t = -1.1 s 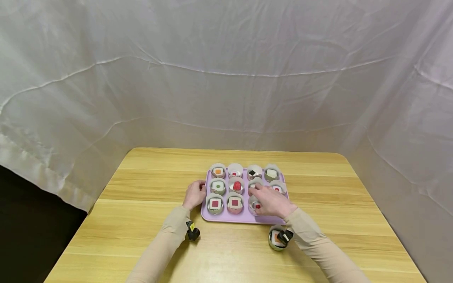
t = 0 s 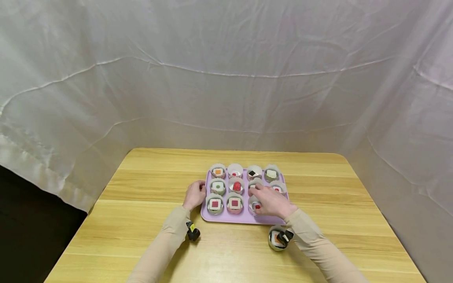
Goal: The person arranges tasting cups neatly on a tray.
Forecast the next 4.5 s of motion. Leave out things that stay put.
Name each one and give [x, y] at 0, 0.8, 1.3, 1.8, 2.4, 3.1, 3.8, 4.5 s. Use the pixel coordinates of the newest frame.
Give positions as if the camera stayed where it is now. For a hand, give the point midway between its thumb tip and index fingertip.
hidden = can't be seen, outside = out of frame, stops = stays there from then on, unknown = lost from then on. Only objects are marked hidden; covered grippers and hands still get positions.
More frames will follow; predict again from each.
right hand: [254, 204] [259, 201] [272, 206] [285, 218] [286, 232] [277, 236] stops

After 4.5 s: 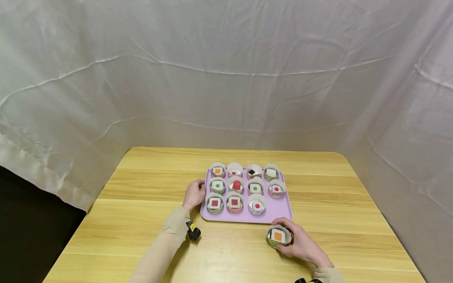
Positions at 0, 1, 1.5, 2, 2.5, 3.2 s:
green tasting cup with orange-centered sushi: [278, 237] [282, 225] [281, 213] [279, 210] [279, 208] hidden
right hand: [274, 236] [278, 224] [277, 213] [276, 206] [277, 204] unknown

